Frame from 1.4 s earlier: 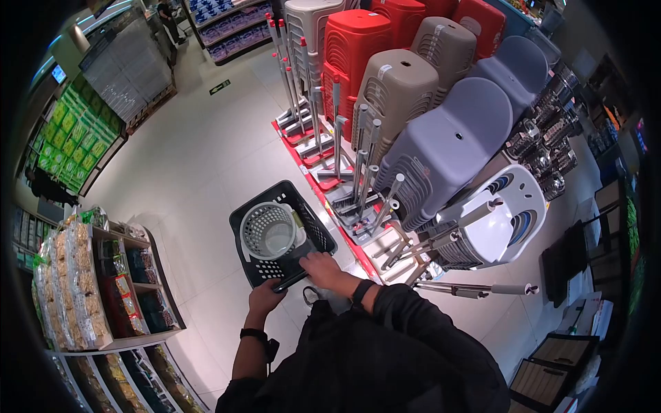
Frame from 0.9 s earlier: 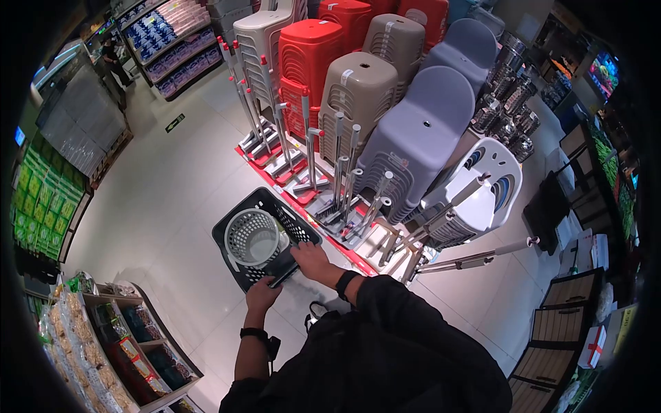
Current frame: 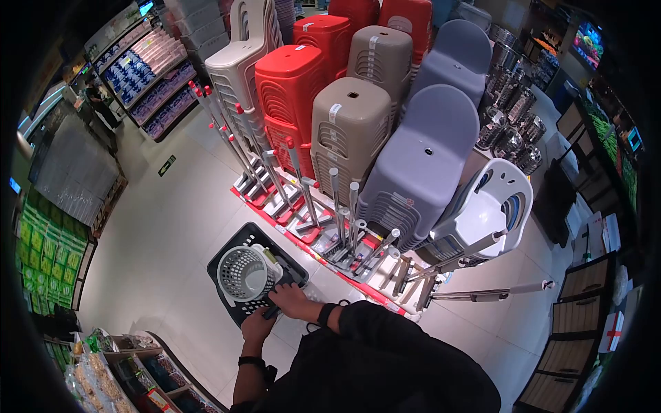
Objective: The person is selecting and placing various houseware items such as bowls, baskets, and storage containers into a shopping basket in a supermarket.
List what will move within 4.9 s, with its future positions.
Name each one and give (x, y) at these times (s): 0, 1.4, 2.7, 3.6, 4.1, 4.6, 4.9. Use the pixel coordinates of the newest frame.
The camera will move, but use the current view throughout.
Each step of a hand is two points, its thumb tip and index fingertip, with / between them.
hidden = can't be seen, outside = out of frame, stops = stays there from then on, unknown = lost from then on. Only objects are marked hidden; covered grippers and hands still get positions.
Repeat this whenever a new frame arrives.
black wheeled shopping basket: (256, 275) (251, 243) (237, 245) (213, 243) (204, 229) (183, 218) (177, 209)
white perforated round basket: (247, 274) (233, 254) (233, 254) (217, 245) (208, 234) (194, 224) (188, 216)
left hand: (276, 314)/(267, 307) (344, 209)/(331, 194) (275, 258)/(264, 243) (247, 285)/(242, 283) (231, 266)/(226, 263) (216, 244)/(213, 243) (210, 234)/(208, 234)
right hand: (283, 302)/(276, 295) (391, 240)/(413, 232) (379, 259)/(395, 246) (258, 271)/(252, 262) (244, 251)/(239, 243) (229, 229)/(226, 224) (222, 218)/(220, 214)

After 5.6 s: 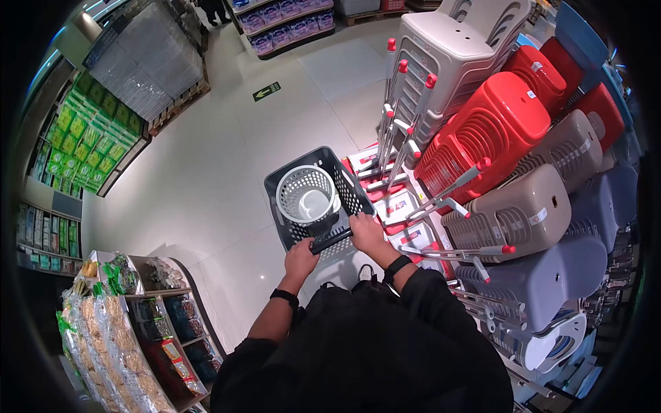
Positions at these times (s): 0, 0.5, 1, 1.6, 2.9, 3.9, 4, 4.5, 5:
black wheeled shopping basket: (317, 198) (294, 173) (282, 151) (286, 125) (301, 89) (306, 62) (306, 60) (316, 51) (341, 41)
white perforated round basket: (307, 194) (286, 169) (275, 147) (279, 121) (296, 84) (305, 58) (305, 56) (315, 47) (341, 37)
left hand: (318, 252)/(312, 238) (307, 224)/(304, 214) (295, 202)/(294, 195) (279, 179)/(278, 168) (271, 126)/(275, 115) (284, 96)/(291, 87) (285, 92)/(293, 84) (294, 81)/(302, 73) (311, 65)/(319, 61)
right hand: (356, 233)/(354, 222) (342, 202)/(341, 196) (328, 187)/(330, 180) (312, 170)/(316, 159) (299, 122)/(301, 116) (305, 100)/(311, 95) (306, 98)/(313, 93) (313, 88)/(319, 83) (330, 71)/(335, 68)

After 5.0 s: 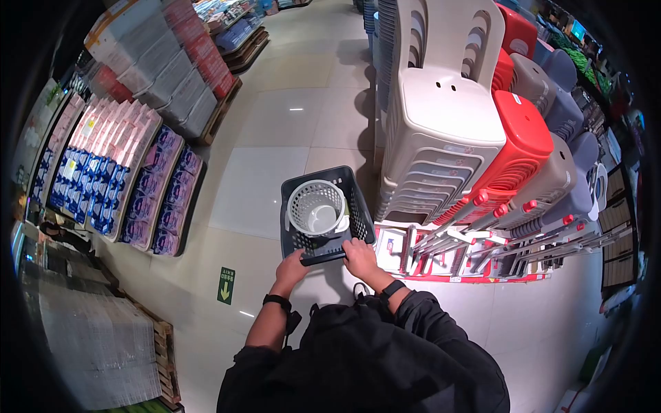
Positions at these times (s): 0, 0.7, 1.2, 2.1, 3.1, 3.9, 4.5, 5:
black wheeled shopping basket: (325, 213) (314, 168) (316, 142) (327, 104) (329, 85) (337, 80) stops
white perforated round basket: (316, 208) (310, 165) (313, 141) (321, 105) (324, 86) (330, 83) stops
left hand: (309, 266)/(303, 248) (300, 206)/(299, 195) (298, 174)/(298, 165) (304, 129)/(304, 123) (307, 105)/(310, 100) (377, 65)/(387, 73) (415, 67)/(424, 78) (415, 78)/(423, 89)
right hand: (346, 256)/(348, 247) (333, 202)/(336, 193) (329, 173)/(332, 164) (333, 126)/(334, 120) (334, 101)/(335, 96) (364, 98)/(376, 106) (431, 157)/(445, 167) (430, 170)/(441, 173)

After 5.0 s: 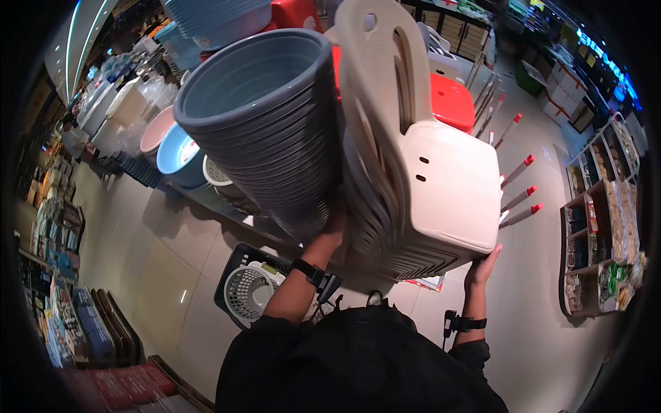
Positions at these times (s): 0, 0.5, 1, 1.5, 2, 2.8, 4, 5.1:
black wheeled shopping basket: (260, 286) (250, 292) (253, 294) (234, 283) (211, 272) (188, 255) (195, 254) (195, 254)
white perforated round basket: (250, 293) (250, 293) (244, 296) (226, 284) (202, 273) (176, 257) (200, 267) (162, 153)
left hand: (340, 189)/(346, 184) (290, 302)/(278, 289) (293, 328)/(284, 324) (268, 312)/(263, 311) (238, 290)/(237, 292) (204, 270)/(206, 274) (224, 357)/(239, 365) (116, 184)/(136, 167)
right hand: (501, 245)/(487, 230) (369, 285)/(374, 275) (305, 306)/(290, 286) (281, 286)/(274, 278) (252, 264)/(246, 258) (218, 246)/(211, 241) (209, 255)/(214, 252) (180, 172)/(183, 165)

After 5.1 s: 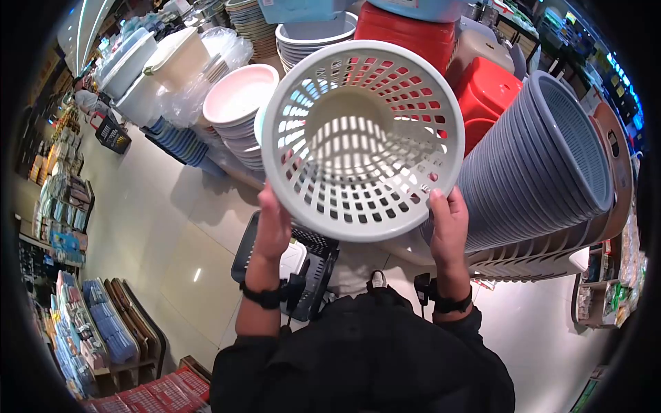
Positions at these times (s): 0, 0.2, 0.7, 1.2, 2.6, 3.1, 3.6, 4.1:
black wheeled shopping basket: (290, 266) (290, 266) (290, 266) (290, 266) (255, 252) (233, 231) (224, 224) (222, 219)
white perforated round basket: (362, 141) (402, 128) (409, 150) (406, 159) (407, 153) stops
left hand: (262, 191)/(283, 153) (349, 142)/(352, 127) (373, 147)/(370, 143) (374, 167)/(368, 159) (281, 280)/(276, 275) (241, 267)/(234, 261) (231, 254)/(227, 249) (234, 151)/(238, 146)
right hand: (431, 189)/(423, 176) (453, 176)/(448, 168) (435, 185)/(440, 176) (426, 191)/(442, 177) (283, 253)/(276, 247) (250, 242)/(244, 233) (234, 229)/(230, 222) (299, 129)/(319, 112)

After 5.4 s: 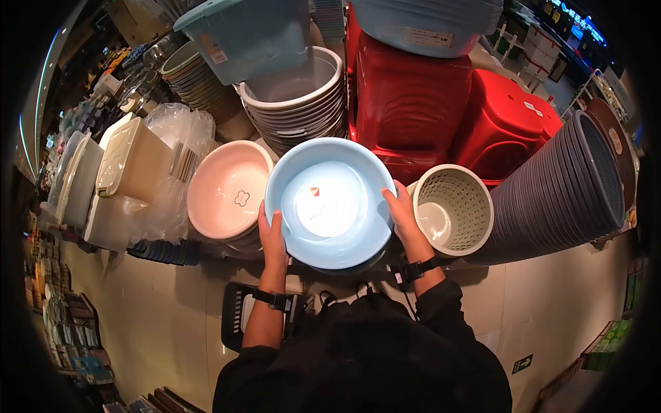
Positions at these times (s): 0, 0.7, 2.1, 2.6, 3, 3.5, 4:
light blue plastic basin: (330, 202) (307, 200) (237, 318) (253, 321) (258, 317) (266, 320) (260, 320)
left hand: (277, 209)/(268, 197) (240, 231)/(224, 213) (259, 373)/(256, 366) (290, 365)/(281, 358) (289, 367)/(286, 362) stops
right hand: (383, 186)/(388, 177) (378, 199)/(374, 191) (244, 293)/(249, 285) (260, 304)/(264, 301) (268, 306)/(269, 300) (279, 306)/(280, 302) (271, 306)/(276, 301)

